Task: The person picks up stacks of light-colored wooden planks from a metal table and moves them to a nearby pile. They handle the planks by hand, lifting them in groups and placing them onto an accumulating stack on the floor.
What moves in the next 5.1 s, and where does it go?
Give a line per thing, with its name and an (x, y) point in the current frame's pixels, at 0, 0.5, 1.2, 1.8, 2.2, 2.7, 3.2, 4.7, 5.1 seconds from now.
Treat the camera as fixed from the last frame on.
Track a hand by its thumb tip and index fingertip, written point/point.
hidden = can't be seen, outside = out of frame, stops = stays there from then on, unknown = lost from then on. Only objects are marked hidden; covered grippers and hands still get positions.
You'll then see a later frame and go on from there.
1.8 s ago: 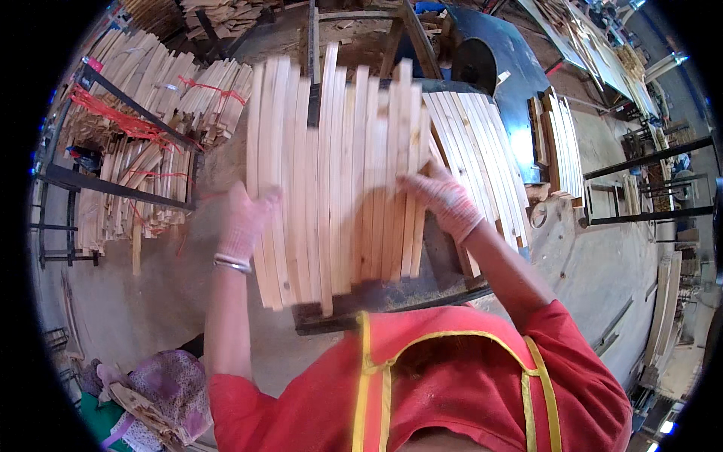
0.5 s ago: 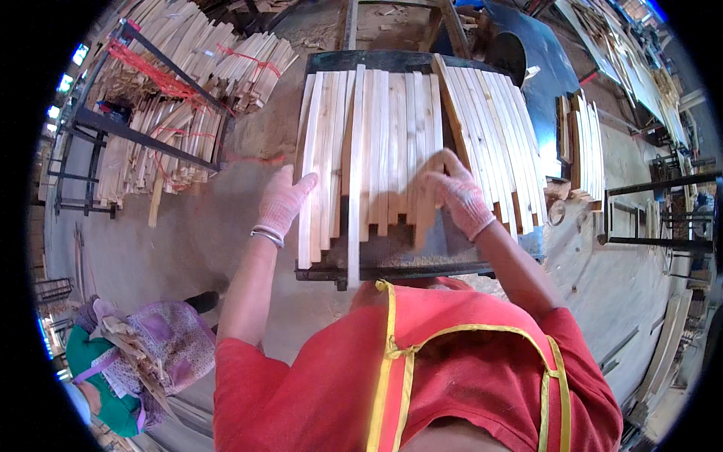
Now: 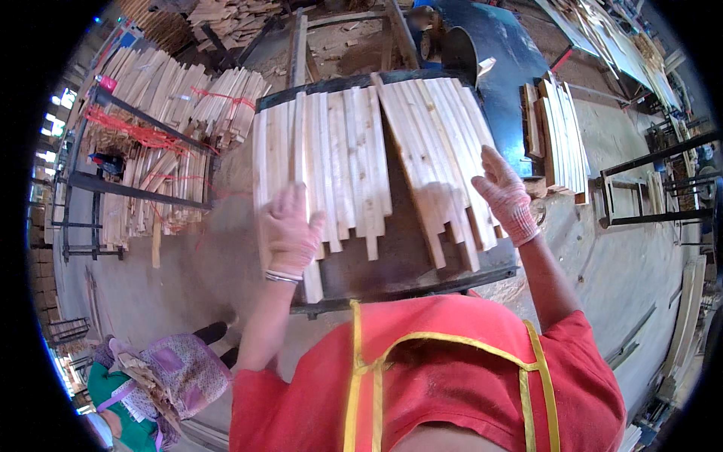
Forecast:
wide stack of pale wooden planks: (322, 169) (322, 169) (322, 169) (322, 169) (322, 169) (322, 169) (322, 169) (322, 169) (326, 184)
bundle of pale wooden planks: (441, 158) (444, 162) (330, 163) (345, 167) (345, 167) (345, 167) (345, 167) hidden hidden
small bundle of pale wooden planks: (563, 136) (563, 136) (563, 136) (563, 136) (563, 136) (563, 136) (556, 142) (329, 168) (329, 177)
thick pale wooden plank: hidden hidden hidden (295, 160) (287, 123) (513, 110) (521, 124) hidden hidden
left hand: (316, 211)/(291, 182) (418, 185)/(385, 183) (291, 187)/(263, 164) (329, 196)/(308, 173) (304, 163)/(273, 131) (517, 127)/(509, 110) (530, 136)/(509, 127) (294, 192)/(273, 173) (272, 171)/(275, 176)
right hand: (470, 181)/(482, 149) (474, 159)/(484, 159) (369, 183)/(389, 160) (306, 93)/(305, 85) (388, 59)/(388, 22) (573, 170)/(573, 165) (565, 153)/(565, 157) (358, 192)/(385, 146) (381, 155)/(389, 153)

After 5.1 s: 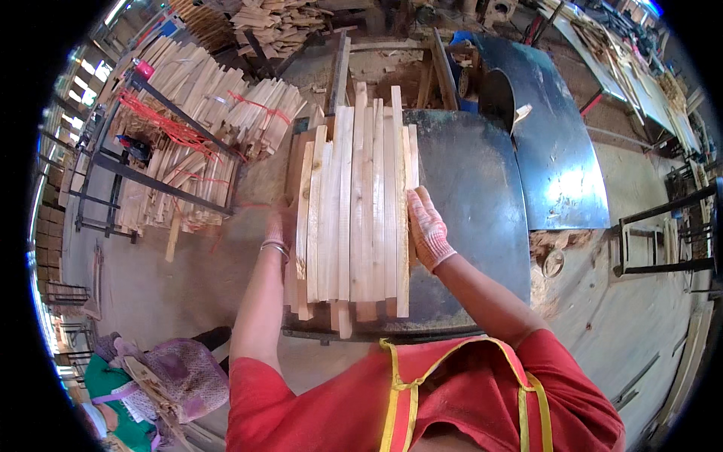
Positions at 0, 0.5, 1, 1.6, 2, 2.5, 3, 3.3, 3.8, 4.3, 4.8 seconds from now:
wide stack of pale wooden planks: (352, 215) (443, 226) (504, 226) (589, 251) (656, 308) (675, 339) (692, 337) (699, 328) (702, 330) hidden hidden
left hand: (300, 194)/(302, 199) (375, 206)/(375, 200) (446, 209)/(441, 210) (575, 227)/(566, 214) (656, 288)/(655, 269) (681, 318)/(680, 311) (697, 321)/(696, 317) (702, 314)/(702, 311) (703, 316)/(705, 313) (709, 313)/(709, 310) unknown
right hand: (412, 194)/(418, 191) (509, 234)/(506, 231) (537, 256)/(532, 245) (604, 288)/(588, 282) (654, 344)/(646, 337) (672, 365)/(666, 365) (687, 359)/(682, 361) (695, 348)/(690, 349) unknown

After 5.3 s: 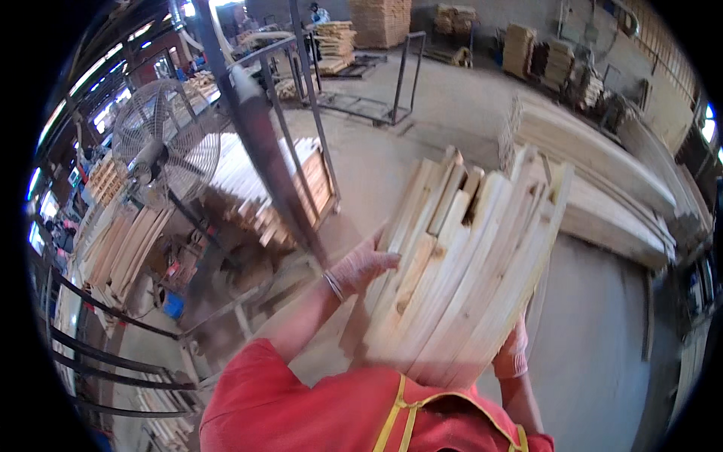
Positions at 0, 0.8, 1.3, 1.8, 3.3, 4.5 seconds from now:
wide stack of pale wooden planks: (463, 271) (426, 109) (373, 76) (323, 64) (216, 87) (166, 131)
left hand: (399, 263)/(399, 229) (400, 115)/(386, 115) (356, 85)/(341, 87) (311, 77)/(297, 84) (212, 99)/(203, 108) (161, 144)/(159, 151)
right hand: (514, 313)/(516, 288) (468, 121)/(457, 129) (398, 78)/(391, 84) (342, 64)/(338, 69) (226, 81)/(223, 89) (172, 123)/(174, 130)

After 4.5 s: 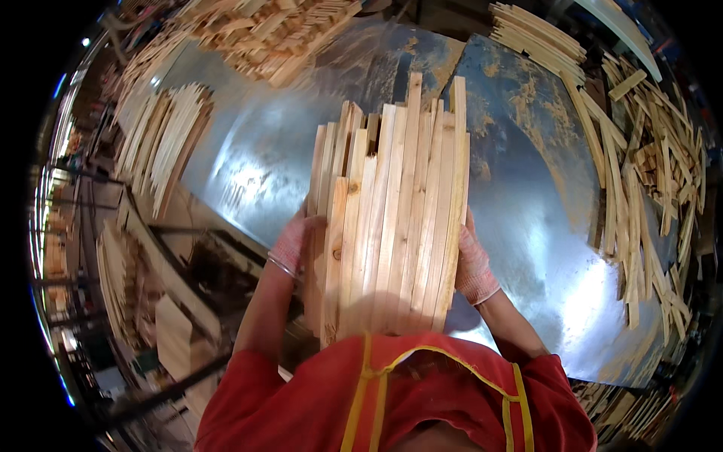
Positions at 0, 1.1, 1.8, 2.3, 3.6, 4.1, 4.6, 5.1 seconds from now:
wide stack of pale wooden planks: (390, 220) (389, 59) (384, 44) (388, 45) (406, 56) stops
pair of yellowish wooden planks: hidden (341, 67) (326, 57) (342, 53) (491, 123) (503, 72) (493, 77) (493, 77)
left hand: (324, 219)/(325, 194) (342, 50)/(354, 51) (336, 57)/(341, 56) (360, 57)/(357, 46) (463, 156)/(450, 122) (476, 110)/(469, 82) (429, 271)/(433, 232) (449, 307)/(460, 274)
right hand: (458, 226)/(457, 202) (443, 61)/(459, 66) (409, 55)/(428, 61) (410, 56)/(430, 61) (495, 230)/(505, 214) (512, 260)/(527, 238) unknown

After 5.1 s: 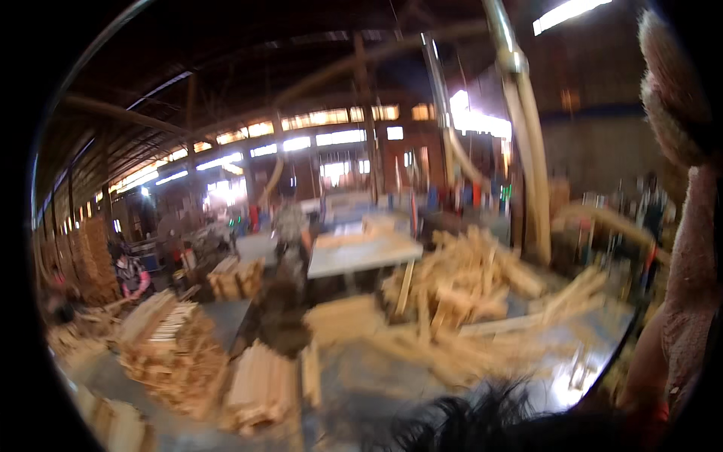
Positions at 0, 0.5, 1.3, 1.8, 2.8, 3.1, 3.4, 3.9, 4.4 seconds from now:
pair of light wooden planks: (464, 355) (464, 355) (464, 355) (454, 354) (413, 409) (405, 419) (413, 423) (416, 423) (422, 429)
light wooden plank: hidden hidden hidden (426, 357) (415, 361) (416, 375) (421, 416) (425, 415) hidden
light wooden plank: hidden hidden hidden (489, 369) (489, 369) (489, 369) (489, 369) (445, 404) (435, 409)
light wooden plank: hidden hidden hidden hidden (460, 369) (460, 369) (460, 369) (460, 369) (454, 386)
left hand: outside outside outside (479, 442)/(466, 434) (440, 430)/(429, 428) (437, 450)/outside (443, 451)/(412, 450) (449, 449)/(417, 451) (449, 448)/(425, 450)
right hand: (507, 381)/(514, 352) (597, 331)/(585, 313) (576, 367)/(560, 382) (478, 384)/(477, 365) (443, 411)/(439, 398) (441, 415)/(439, 403) (457, 446)/(449, 442) (450, 431)/(453, 431) (473, 393)/(469, 386)

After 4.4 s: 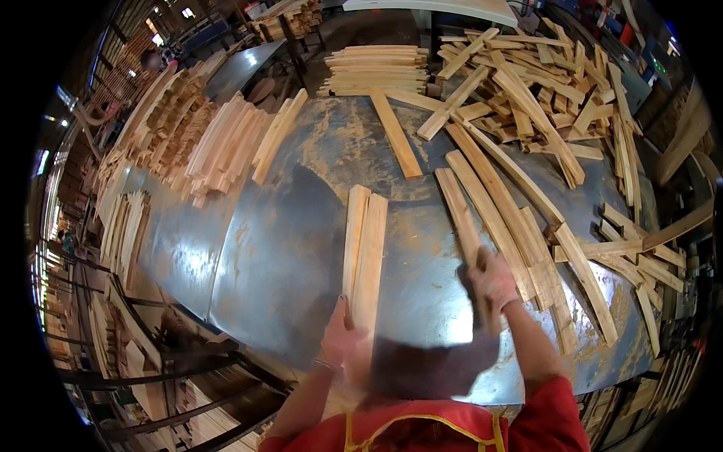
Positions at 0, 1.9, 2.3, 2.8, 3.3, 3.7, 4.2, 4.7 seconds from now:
pair of light wooden planks: (361, 277) (311, 312) (311, 312) (311, 312) (315, 300) (313, 303) (312, 311) (312, 311)
light wooden plank: (493, 220) (450, 264) (408, 303) (386, 295) (361, 308) hidden hidden hidden
light wooden plank: (495, 186) (492, 226) (422, 301) (399, 295) (373, 302) hidden hidden hidden
light wooden plank: (550, 277) (550, 277) (550, 277) (550, 277) (550, 277) (550, 277) (521, 280) (443, 340)
light wooden plank: hidden (510, 231) (510, 231) (510, 231) (510, 231) (510, 231) (507, 242) (447, 268)
left hand: (367, 328)/(352, 303) (429, 346)/(428, 338) (411, 392)/(403, 373) (358, 384)/(344, 362) (320, 365)/(307, 349) (309, 354)/(284, 338) (445, 375)/(428, 345) (446, 351)/(432, 325)
right hand: (472, 273)/(481, 255) (510, 284)/(519, 258) (415, 357)/(416, 340) (389, 334)/(383, 324) (353, 345)/(362, 324) (402, 320)/(409, 299) (506, 330)/(526, 305) (569, 341)/(592, 328)

